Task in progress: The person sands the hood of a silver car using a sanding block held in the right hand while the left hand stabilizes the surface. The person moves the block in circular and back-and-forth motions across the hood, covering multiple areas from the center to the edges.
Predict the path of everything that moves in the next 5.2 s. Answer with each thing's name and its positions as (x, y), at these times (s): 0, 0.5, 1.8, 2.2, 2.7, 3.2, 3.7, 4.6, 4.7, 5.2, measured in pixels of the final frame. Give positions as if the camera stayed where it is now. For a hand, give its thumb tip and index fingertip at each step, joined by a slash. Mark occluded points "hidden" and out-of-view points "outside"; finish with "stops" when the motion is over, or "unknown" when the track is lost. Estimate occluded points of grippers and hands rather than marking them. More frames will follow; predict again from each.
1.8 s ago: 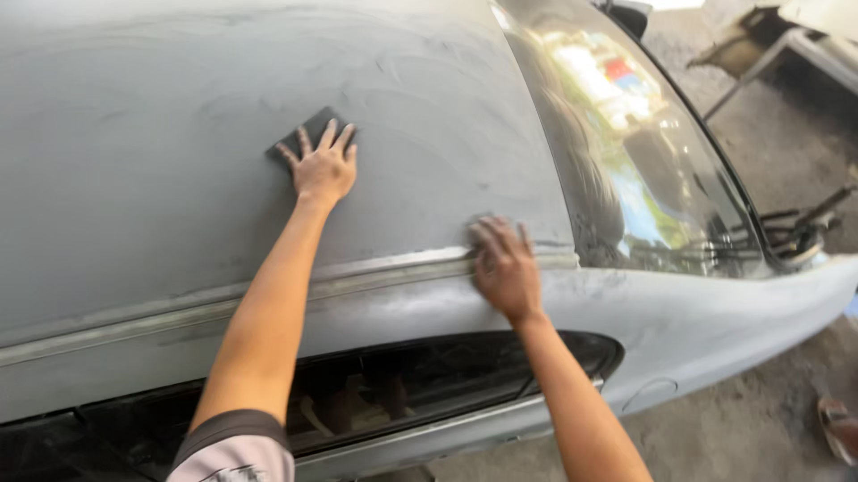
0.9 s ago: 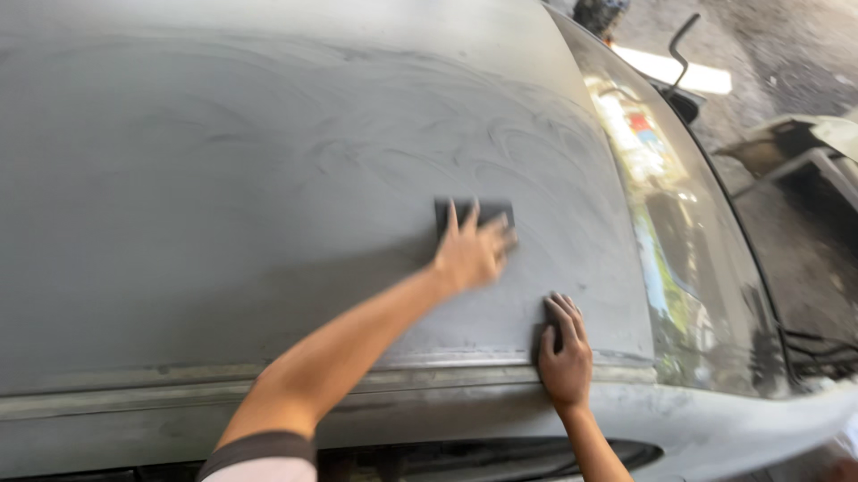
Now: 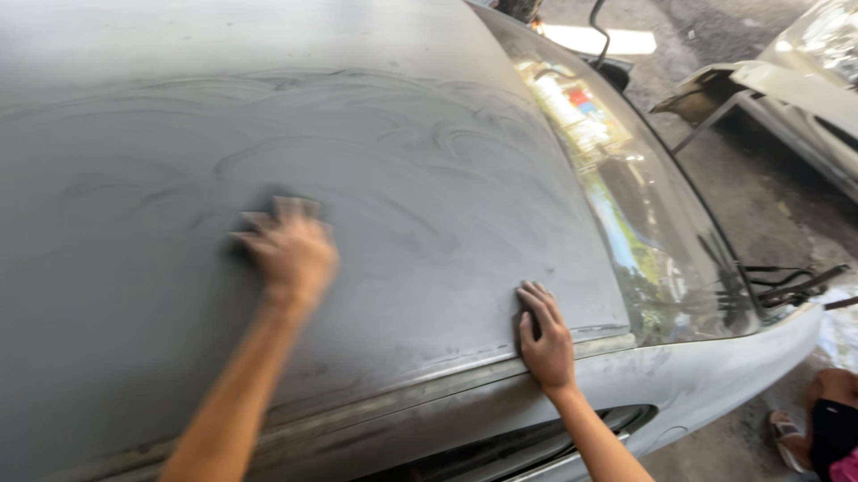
dark gray sandpaper sheet: (279, 230) (255, 191) (405, 180) (413, 255) (403, 230) (368, 229) (414, 264) (311, 274) (380, 288) (355, 308)
left hand: (324, 231)/(304, 206) (314, 182)/(294, 157) (427, 201)/(435, 187) (440, 287)/(449, 263) (423, 264)/(437, 237) (391, 268)/(406, 239) (440, 302)/(453, 270) (362, 282)/(350, 251) (418, 309)/(416, 280) (396, 336)/(398, 302)
right hand: (527, 311)/(522, 287) (526, 310)/(521, 287) (526, 306)/(521, 282) (522, 308)/(517, 285) (525, 307)/(521, 285) (524, 309)/(522, 287) (519, 306)/(519, 287) (504, 300)/(503, 282) (507, 299)/(505, 281) (444, 319)/(441, 285)

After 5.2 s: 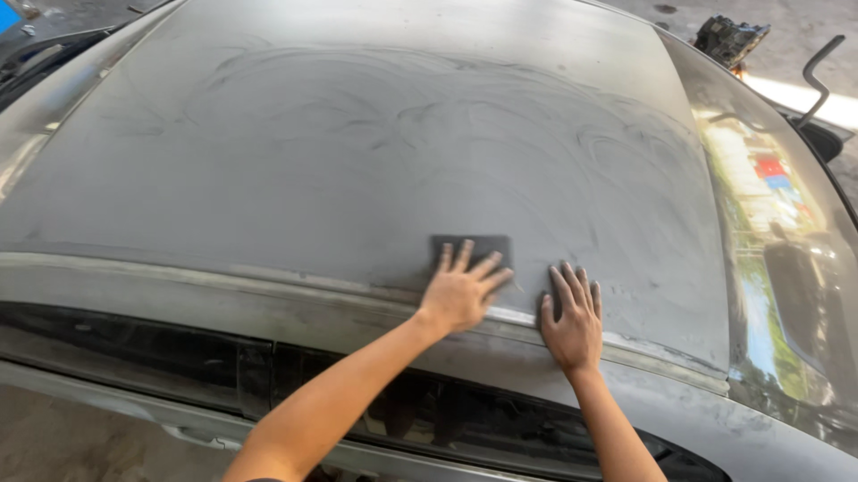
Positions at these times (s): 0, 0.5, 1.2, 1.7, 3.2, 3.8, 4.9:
dark gray sandpaper sheet: (471, 261) (486, 275) (401, 182) (375, 205) (309, 161) (342, 176) (363, 133)
left hand: (497, 297)/(508, 270) (506, 315)/(518, 289) (439, 196)/(434, 175) (408, 224)/(417, 203) (348, 161)/(341, 143) (378, 184)/(370, 161) (399, 132)/(393, 115)
right hand: (546, 295)/(553, 265) (562, 304)/(564, 275) (569, 301)/(568, 273) (569, 295)/(569, 271) (516, 292)/(516, 252) stops

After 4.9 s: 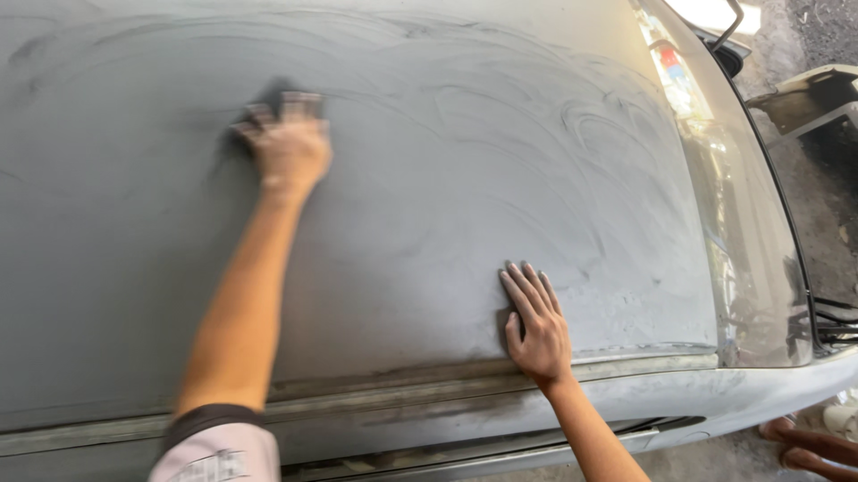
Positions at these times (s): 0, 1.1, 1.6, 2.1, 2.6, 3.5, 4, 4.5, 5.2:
dark gray sandpaper sheet: (277, 123) (314, 120) (324, 97) (317, 79) (314, 141) (404, 259) (430, 282) (454, 300) (453, 285)
left hand: (327, 118)/(313, 91) (365, 133)/(354, 100) (372, 106)/(366, 80) (363, 85)/(350, 57) (367, 150)/(355, 119) (413, 293)/(415, 275) (420, 314)/(428, 303) (421, 333)/(412, 287) (395, 350)/(415, 304)
right hand: (517, 313)/(506, 269) (516, 317)/(507, 273) (518, 317)/(509, 272) (519, 316)/(510, 271) (518, 310)/(507, 268) (496, 286)/(495, 249) (426, 338)/(423, 291) (439, 329)/(417, 285) (455, 323)/(440, 280)

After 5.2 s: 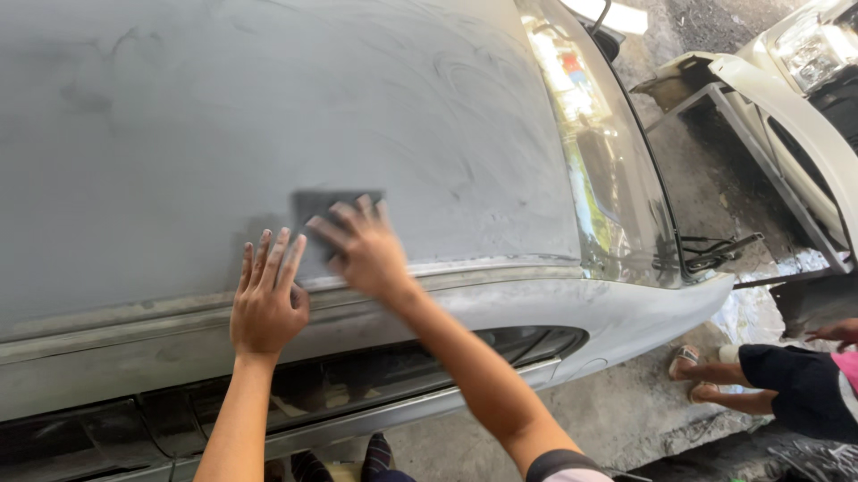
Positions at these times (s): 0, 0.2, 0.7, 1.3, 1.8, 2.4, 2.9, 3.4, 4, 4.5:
dark gray sandpaper sheet: (339, 221) (431, 216) (424, 244) (375, 234) (404, 203) (454, 230) (375, 250) (347, 237) (454, 194) (489, 213)
left hand: (288, 285)/(301, 236) (287, 285)/(302, 237) (287, 285)/(303, 241) (295, 288)/(327, 255) (290, 284)/(308, 243) (304, 280)/(311, 245) (295, 272)/(301, 240) (297, 275)/(304, 241) (316, 277)/(324, 246) (313, 279)/(323, 247)
right hand: (345, 256)/(326, 216) (398, 242)/(391, 203) (411, 270)/(395, 233) (384, 266)/(372, 230) (401, 239)/(382, 204) (428, 243)/(413, 217) (387, 273)/(362, 239) (371, 272)/(346, 236) (430, 220)/(421, 190) (459, 234)/(452, 202)

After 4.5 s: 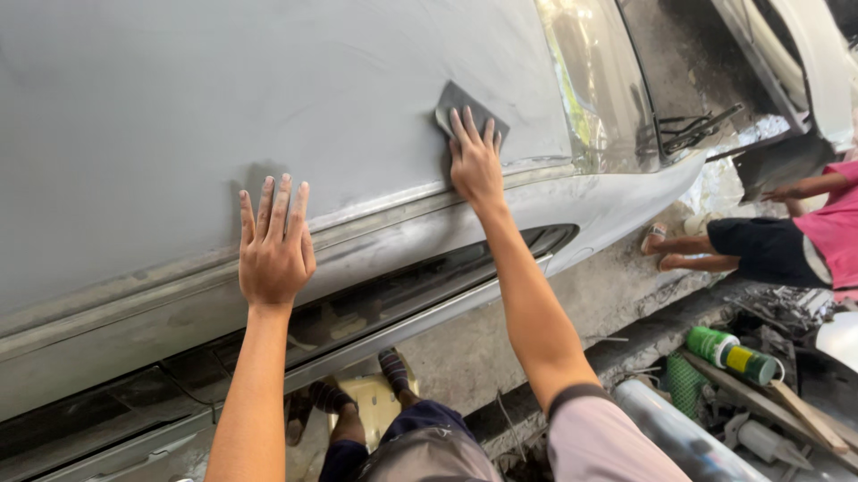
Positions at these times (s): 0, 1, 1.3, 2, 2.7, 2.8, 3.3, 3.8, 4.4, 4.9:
dark gray sandpaper sheet: (471, 120) (416, 148) (503, 103) (425, 151) (531, 141) (466, 155) (447, 144) (506, 126) (528, 135) (489, 134)
left hand: (299, 221)/(301, 186) (272, 215)/(286, 193) (353, 202)/(353, 173) (372, 229)/(382, 200) (369, 233)/(383, 208) (369, 232)/(383, 207) (364, 234)/(377, 209) (472, 213)/(476, 172) (472, 215)/(477, 179) (464, 211)/(465, 182)
right hand: (441, 149)/(429, 115) (429, 162)/(411, 130) (481, 126)/(479, 84) (437, 178)/(429, 140) (507, 152)/(509, 125) (464, 172)/(463, 138) (448, 172)/(442, 135) (495, 157)/(500, 130) (504, 144)/(514, 119) (478, 150)/(484, 124)

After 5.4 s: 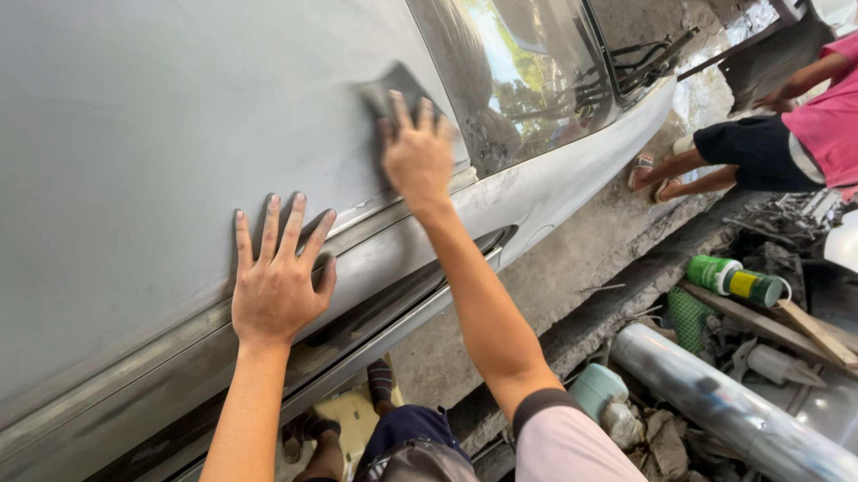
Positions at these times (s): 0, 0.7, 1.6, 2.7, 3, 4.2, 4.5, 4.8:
dark gray sandpaper sheet: (406, 111) (418, 117) (431, 122) (250, 127) (322, 116) (352, 160) (397, 161) (414, 103)
right hand: (371, 132)/(386, 100) (383, 122)/(402, 101) (381, 119)/(402, 96) (272, 137)/(274, 90) (305, 134)/(314, 82) (341, 165)/(363, 132) (372, 161)/(389, 129) (370, 106)/(390, 84)

